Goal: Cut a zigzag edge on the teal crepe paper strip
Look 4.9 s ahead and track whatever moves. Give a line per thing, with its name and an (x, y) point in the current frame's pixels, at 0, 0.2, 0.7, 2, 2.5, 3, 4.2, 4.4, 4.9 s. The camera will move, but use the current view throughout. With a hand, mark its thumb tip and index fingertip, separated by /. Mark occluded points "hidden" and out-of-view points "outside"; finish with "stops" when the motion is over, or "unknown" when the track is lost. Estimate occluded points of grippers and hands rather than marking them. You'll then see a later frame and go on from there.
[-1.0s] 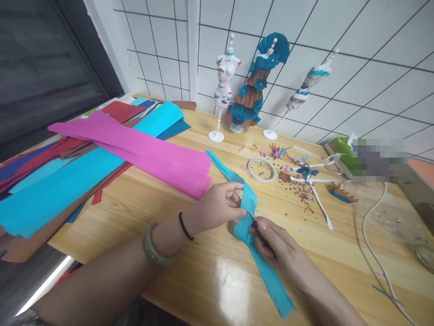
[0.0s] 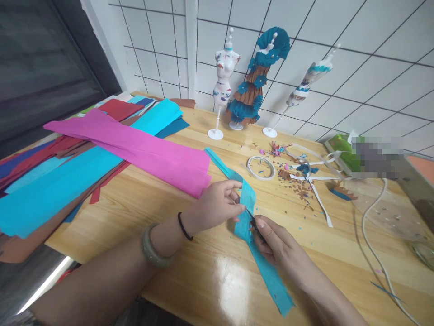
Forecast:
teal crepe paper strip: (244, 222) (244, 222) (245, 223) (244, 223) (246, 222) (251, 222) (259, 218) stops
black and yellow thread snips: (257, 228) (257, 228) (258, 228) (258, 228) (259, 225) (262, 224) (267, 222) stops
right hand: (255, 219)/(257, 239) (255, 220)/(259, 240) (257, 221)/(261, 241) (256, 223)/(256, 241) (258, 220)/(254, 237) (261, 217)/(261, 237) (266, 214)/(260, 233) (266, 214)/(263, 234) (267, 214)/(265, 234)

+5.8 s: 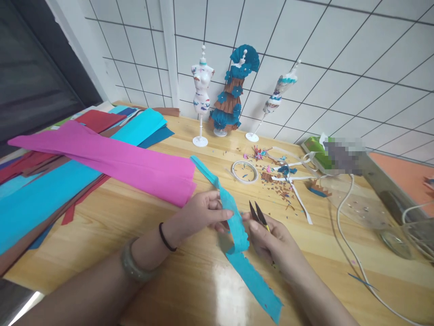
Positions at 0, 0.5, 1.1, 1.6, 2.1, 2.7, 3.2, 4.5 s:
teal crepe paper strip: (237, 227) (228, 232) (229, 234) (231, 236) (229, 231) (228, 231) (229, 232) (233, 232)
black and yellow thread snips: (261, 221) (252, 233) (252, 228) (254, 225) (250, 231) (244, 234) stops
left hand: (238, 215)/(235, 208) (239, 216)/(238, 215) (242, 225)/(243, 209) (240, 228)/(239, 214) (235, 213)/(236, 200) (237, 218)/(233, 193) (235, 217)/(234, 194) (234, 213)/(232, 194)
right hand: (247, 220)/(242, 226) (233, 237)/(239, 245) (233, 230)/(239, 242) (233, 229)/(240, 235) (249, 218)/(238, 233) (242, 224)/(240, 245) (243, 225)/(245, 249) (243, 224)/(251, 248)

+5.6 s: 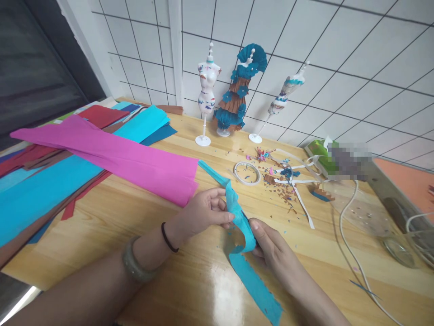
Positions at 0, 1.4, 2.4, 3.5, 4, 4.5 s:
teal crepe paper strip: (245, 229) (246, 229) (229, 234) (223, 232) (223, 233) (229, 235)
black and yellow thread snips: (252, 230) (257, 225) (249, 231) stops
left hand: (240, 218)/(237, 204) (240, 216)/(238, 204) (239, 218)/(236, 208) (235, 218)/(232, 191) (235, 220)/(232, 199) (240, 222)/(235, 221)
right hand: (249, 223)/(245, 242) (257, 214)/(249, 232) (247, 224)/(236, 234) (245, 223)/(232, 237) (248, 221)/(237, 236) (247, 223)/(244, 245)

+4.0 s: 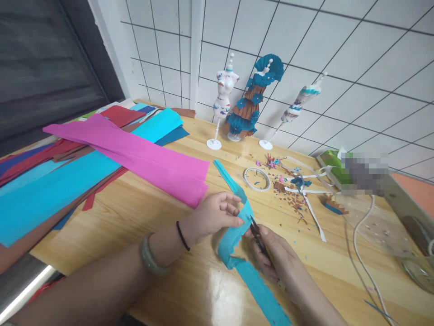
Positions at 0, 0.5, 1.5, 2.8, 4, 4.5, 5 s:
teal crepe paper strip: (233, 236) (239, 239) (238, 239) (236, 241) (238, 240) (252, 242) (256, 238)
left hand: (246, 225)/(242, 203) (252, 227)/(246, 225) (251, 227)/(251, 215) (250, 231)/(248, 210) (248, 216)/(239, 221) (250, 219)/(243, 219) (252, 220)/(245, 221)
right hand: (259, 226)/(246, 240) (258, 228)/(253, 250) (259, 230)/(249, 250) (256, 230)/(259, 254) (254, 234)/(251, 255) (256, 229)/(241, 241) (259, 227)/(246, 242)

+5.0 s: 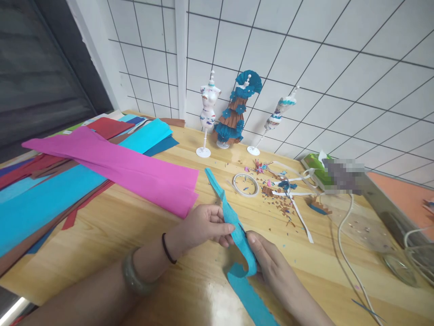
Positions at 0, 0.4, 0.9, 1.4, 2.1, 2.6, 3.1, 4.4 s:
teal crepe paper strip: (243, 246) (245, 246) (247, 246) (248, 247) (245, 251) (233, 247) (230, 245) (225, 248)
black and yellow thread snips: (248, 241) (249, 238) (250, 237) (250, 237) (261, 239) (252, 245) (253, 243) (239, 252)
left hand: (239, 228)/(233, 229) (241, 229)/(234, 231) (240, 229)/(235, 233) (242, 231)/(237, 235) (240, 227)/(234, 233) (235, 220)/(235, 223) (236, 219)/(233, 220) (241, 226)/(234, 232)
right hand: (246, 235)/(235, 250) (248, 232)/(240, 251) (250, 231)/(245, 252) (250, 229)/(245, 250) (244, 238)/(243, 244) (231, 247)/(238, 253) (237, 244)/(237, 247) (240, 247)/(240, 272)

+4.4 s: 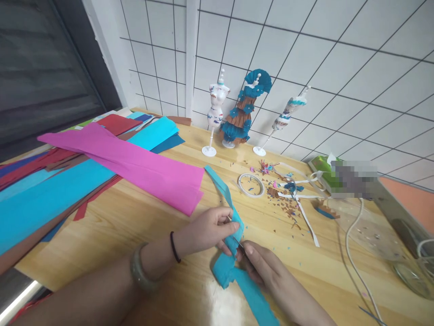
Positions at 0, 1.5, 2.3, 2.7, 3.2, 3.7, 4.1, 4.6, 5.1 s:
teal crepe paper strip: (231, 246) (236, 247) (245, 245) (249, 243) (250, 242) (250, 242) (250, 243) (244, 246) (237, 243)
black and yellow thread snips: (243, 251) (248, 245) (250, 241) (252, 240) (253, 239) (254, 238) (254, 236) (265, 241) (256, 246)
left hand: (246, 226)/(240, 231) (243, 223)/(237, 229) (244, 229)/(242, 228) (246, 232)/(242, 231) (248, 232)/(243, 233) (247, 230)/(242, 231) (247, 229)/(242, 229) (245, 225)/(239, 229) (242, 225)/(240, 221)
right hand: (245, 246)/(244, 271) (249, 237)/(250, 263) (251, 235)/(237, 251) (252, 235)/(243, 253) (253, 233)/(239, 247) (254, 232)/(243, 248) (255, 230)/(248, 250) (245, 241)/(249, 250) (236, 248)/(244, 258)

